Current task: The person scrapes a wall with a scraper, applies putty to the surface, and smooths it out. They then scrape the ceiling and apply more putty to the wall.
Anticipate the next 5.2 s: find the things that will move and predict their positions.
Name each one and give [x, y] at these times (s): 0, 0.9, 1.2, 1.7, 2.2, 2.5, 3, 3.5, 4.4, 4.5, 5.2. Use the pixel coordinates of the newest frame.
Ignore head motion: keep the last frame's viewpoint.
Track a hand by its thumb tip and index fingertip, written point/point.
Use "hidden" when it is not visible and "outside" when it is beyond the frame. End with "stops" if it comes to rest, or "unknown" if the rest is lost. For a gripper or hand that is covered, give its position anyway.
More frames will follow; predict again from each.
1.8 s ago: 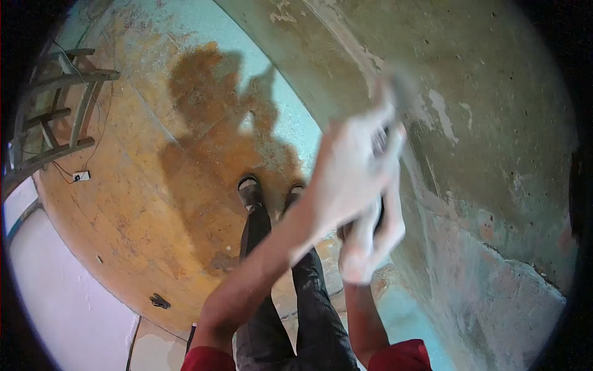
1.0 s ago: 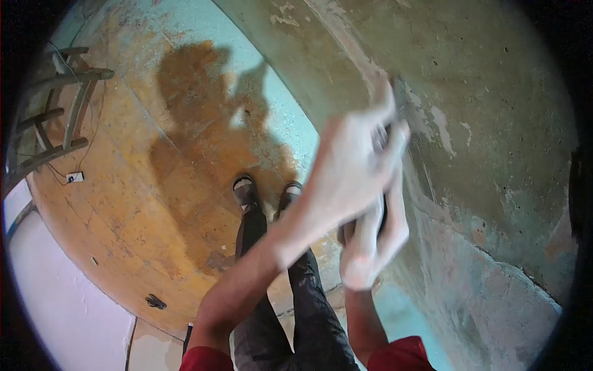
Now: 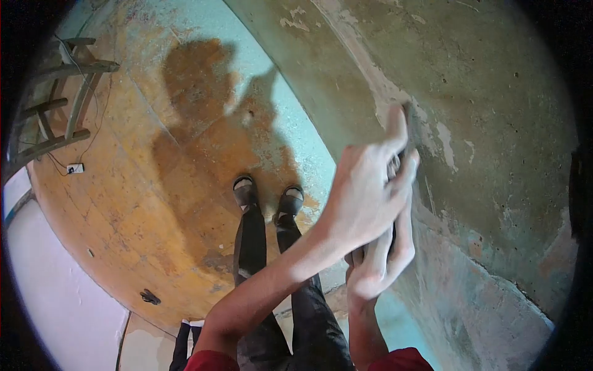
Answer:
metal scraper: [400, 172] [387, 149] [384, 135] [412, 175] [411, 177] [405, 165] [405, 175] [404, 154] [376, 117] [400, 140] [367, 93]
folded piece of sandpaper: [393, 167] [380, 134] [375, 124] [408, 166] [404, 173] [399, 156] [403, 168] [399, 148] [372, 106] [395, 139] [362, 77]
left hand: [408, 156]/[397, 111] [403, 142]/[391, 112] [400, 141]/[389, 100] [413, 158]/[411, 111] [409, 155]/[407, 111] [409, 147]/[406, 93] [410, 164]/[407, 119] [416, 137]/[404, 90] [390, 112]/[385, 77] [404, 125]/[395, 95] [382, 97]/[376, 69]
right hand: [385, 213]/[392, 176] [380, 202]/[388, 169] [377, 195]/[393, 160] [388, 219]/[401, 178] [386, 217]/[403, 169] [384, 206]/[405, 160] [374, 225]/[396, 181] [385, 207]/[402, 162] [365, 184]/[383, 136] [379, 192]/[402, 140] [353, 163]/[373, 124]

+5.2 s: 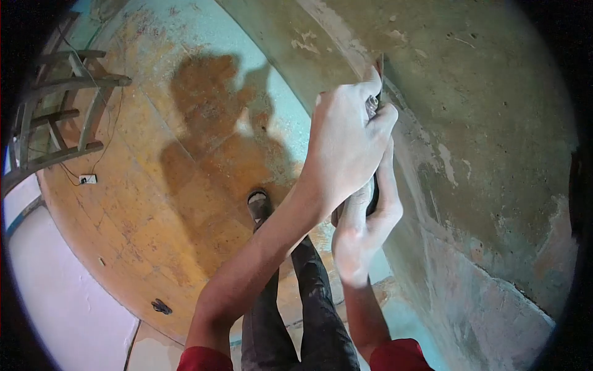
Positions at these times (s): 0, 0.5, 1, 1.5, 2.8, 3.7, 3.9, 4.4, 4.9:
metal scraper: [376, 121] [376, 116] [404, 172] [398, 174] [383, 145] [323, 282] [318, 287] [412, 225] [382, 149]
folded piece of sandpaper: [372, 106] [372, 98] [402, 166] [395, 166] [380, 128] hidden hidden [325, 259] [281, 275]
left hand: [389, 125]/[384, 97] [386, 115]/[382, 124] [407, 159]/[407, 124] [399, 152]/[397, 132] [398, 134]/[389, 141] [316, 269]/[318, 265] [317, 275]/[317, 270] [340, 251]/[346, 242] [278, 257]/[284, 250]
right hand: [365, 184]/[382, 148] [375, 186]/[386, 146] [385, 217]/[398, 179] [374, 211]/[390, 176] [374, 200]/[383, 170] [329, 295]/[341, 273] [320, 306]/[329, 284] [405, 250]/[412, 216] [385, 193]/[391, 162]

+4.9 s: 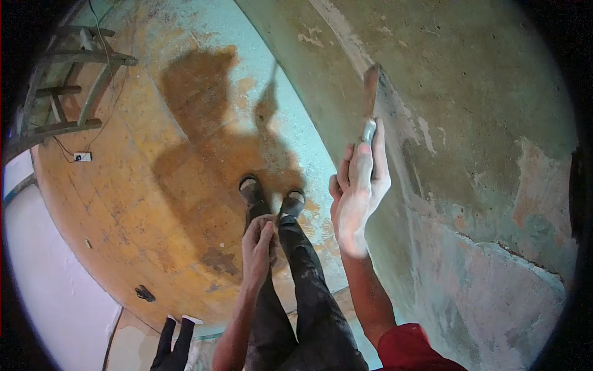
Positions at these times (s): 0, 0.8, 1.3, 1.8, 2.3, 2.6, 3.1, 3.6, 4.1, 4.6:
metal scraper: [371, 119] [300, 137] [361, 294] [352, 267] [360, 269] [362, 267] [368, 269] [367, 268] [369, 281] [374, 284]
folded piece of sandpaper: [272, 243] [225, 242] [224, 246] [338, 73] [357, 48] [356, 43] [403, 139] [393, 118] [408, 168] [413, 189]
left hand: [271, 224]/[276, 220] [215, 218]/[222, 207] [216, 227]/[223, 217] [322, 46]/[321, 47] [353, 41]/[343, 37] [352, 43]/[340, 35] [385, 101]/[370, 87] [385, 114]/[371, 102] [402, 157]/[389, 145] [401, 168]/[394, 157]
right hand: [373, 151]/[378, 133] [304, 171]/[314, 143] [358, 298]/[358, 293] [352, 279]/[354, 270] [360, 280]/[363, 270] [364, 277]/[366, 266] [367, 276]/[369, 266] [367, 279]/[369, 269] [368, 285]/[369, 275] [369, 285]/[370, 274]

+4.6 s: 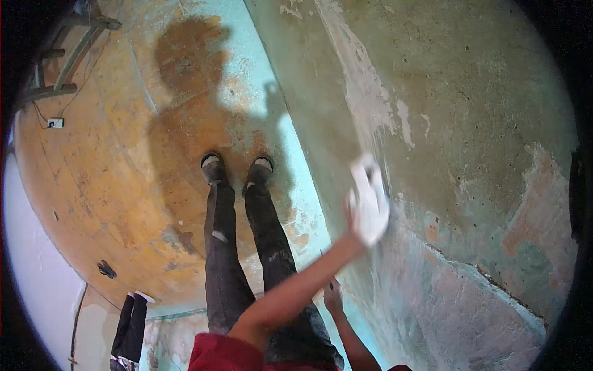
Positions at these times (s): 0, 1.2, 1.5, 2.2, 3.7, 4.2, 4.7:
metal scraper: [330, 281] [325, 278] [325, 288] [340, 285] [479, 358] outside outside
folded piece of sandpaper: [381, 185] [348, 119] [263, 207] [175, 305] [97, 303] hidden hidden
left hand: [371, 160]/[363, 146] [333, 102]/[318, 84] [181, 153]/[169, 135] [163, 290]/[160, 286] [99, 286]/[100, 290] [92, 267]/[95, 266] [94, 246]/[97, 242]
right hand: [325, 281]/[327, 270] [325, 288]/[328, 277] [326, 293]/[328, 283] [338, 288]/[334, 286] outside/[481, 344] outside outside

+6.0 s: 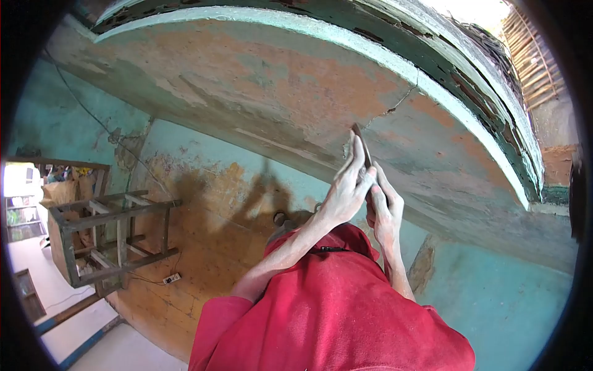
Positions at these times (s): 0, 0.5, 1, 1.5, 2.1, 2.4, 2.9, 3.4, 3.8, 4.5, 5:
metal scraper: [367, 161] [365, 162] [354, 155] [330, 179] [332, 204] [337, 207] [363, 202] [370, 221] [351, 222] [297, 224] [284, 223]
folded piece of sandpaper: hidden hidden hidden hidden [335, 219] [343, 217] [325, 199] [313, 187] [313, 187] [295, 230] [282, 239]
left hand: [371, 169]/[355, 133] [371, 170]/[355, 133] [357, 159]/[341, 131] [328, 186]/[331, 173] [337, 220]/[330, 213] [365, 233]/[363, 227] [314, 215]/[310, 214] [299, 232]/[297, 232] [313, 188]/[308, 191] [298, 236]/[301, 237] [267, 243]/[264, 238]
right hand: [375, 184]/[375, 165] [371, 190]/[372, 173] [363, 181]/[363, 160] [332, 211]/[332, 183] [345, 222]/[332, 207] [352, 215]/[340, 209] [366, 211]/[363, 210] [371, 227]/[374, 228] [382, 235]/[385, 236] [308, 241]/[309, 234] [290, 245]/[294, 248]

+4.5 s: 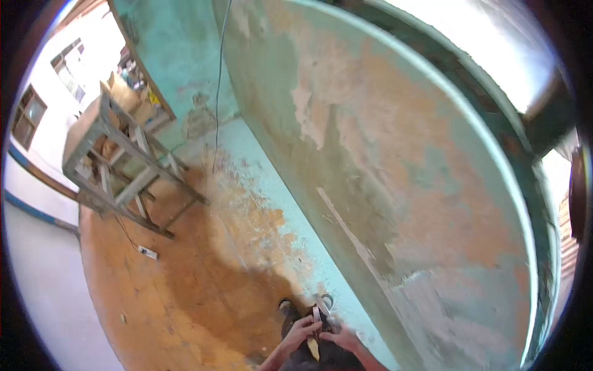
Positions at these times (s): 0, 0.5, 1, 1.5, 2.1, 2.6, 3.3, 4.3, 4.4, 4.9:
metal scraper: [325, 312] [338, 313] [351, 312] [366, 314] [406, 313] [404, 332] [407, 334] [404, 340] stops
folded piece of sandpaper: [316, 314] [318, 322] [333, 332] [359, 335] [394, 339] [471, 209] [389, 260] [414, 231] [432, 224] [399, 251]
left hand: [321, 323]/[321, 325] [312, 323]/[312, 316] [330, 346]/[333, 338] [363, 354]/[361, 348] [402, 347]/[397, 339] [483, 238]/[475, 229] [400, 252]/[399, 249] [421, 247]/[414, 236] [431, 247]/[425, 232] [409, 250]/[408, 243]
right hand: [326, 332]/[330, 326] [327, 334]/[327, 338] [340, 333]/[341, 336] [361, 333]/[365, 337] [399, 331]/[395, 332] [401, 338]/[403, 338] [404, 341]/[409, 339] [411, 346]/[413, 344] [411, 345]/[413, 344] [418, 346]/[419, 346]

